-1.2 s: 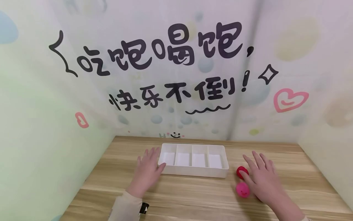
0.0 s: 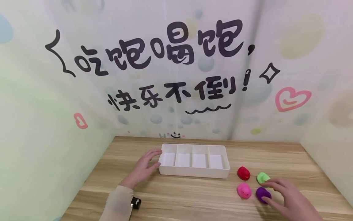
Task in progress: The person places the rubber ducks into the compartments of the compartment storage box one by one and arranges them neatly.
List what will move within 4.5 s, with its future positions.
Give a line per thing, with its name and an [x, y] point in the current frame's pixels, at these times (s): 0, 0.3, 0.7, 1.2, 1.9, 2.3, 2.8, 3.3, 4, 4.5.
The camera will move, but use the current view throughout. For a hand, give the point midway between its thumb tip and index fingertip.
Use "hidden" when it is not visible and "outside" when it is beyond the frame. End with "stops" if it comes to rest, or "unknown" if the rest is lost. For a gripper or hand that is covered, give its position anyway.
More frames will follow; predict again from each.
purple rubber duck: [263, 195] [263, 195] [263, 195] [263, 195] [261, 189] [255, 184] [238, 174] [219, 170] [198, 164] [183, 163]
right hand: [260, 193] [263, 196] [265, 199] [264, 197] [262, 192] [256, 186] [238, 177] [220, 171] [198, 166] [182, 165]

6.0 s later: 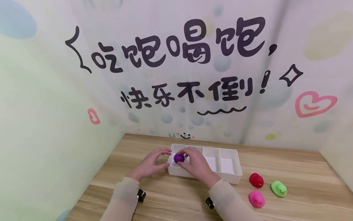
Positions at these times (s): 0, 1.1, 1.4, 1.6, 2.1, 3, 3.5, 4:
right hand: [177, 159] [176, 159] [177, 160] [177, 160] [178, 159] [184, 157] [191, 161] [200, 163]

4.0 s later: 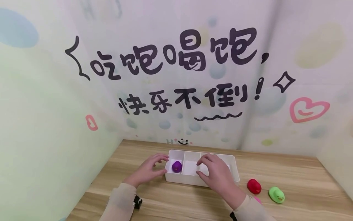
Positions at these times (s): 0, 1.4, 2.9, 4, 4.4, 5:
right hand: [197, 169] [225, 174] [250, 197] [252, 208] [252, 207] [253, 204]

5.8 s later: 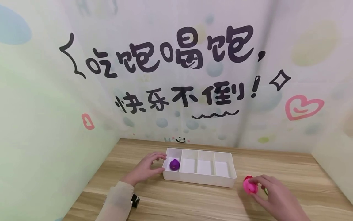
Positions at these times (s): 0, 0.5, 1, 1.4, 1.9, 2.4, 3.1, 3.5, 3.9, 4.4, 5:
pink rubber duck: [250, 187] [240, 179] [229, 174] [221, 172] [214, 170] [208, 168] [199, 165] [193, 164] [189, 162] stops
right hand: [248, 189] [238, 181] [228, 177] [221, 174] [213, 172] [207, 170] [198, 167] [192, 166] [187, 164] stops

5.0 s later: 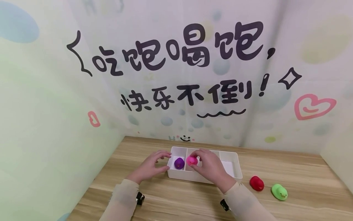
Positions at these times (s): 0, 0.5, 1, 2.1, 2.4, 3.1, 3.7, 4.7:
right hand: [191, 162] [191, 162] [191, 163] [190, 164] [190, 162] [200, 162] [220, 168] [255, 176]

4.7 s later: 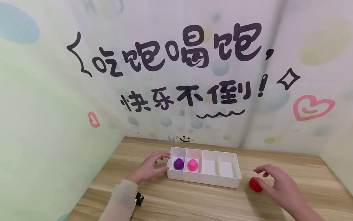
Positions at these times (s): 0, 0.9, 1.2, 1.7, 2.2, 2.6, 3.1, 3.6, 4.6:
green rubber duck: [278, 193] [278, 193] [278, 193] [278, 192] [279, 192] [279, 192] [277, 187] [272, 182] [242, 165]
right hand: [254, 176] [276, 186] [278, 188] [278, 193] [277, 194] [276, 192] [273, 188] [269, 183] [240, 166]

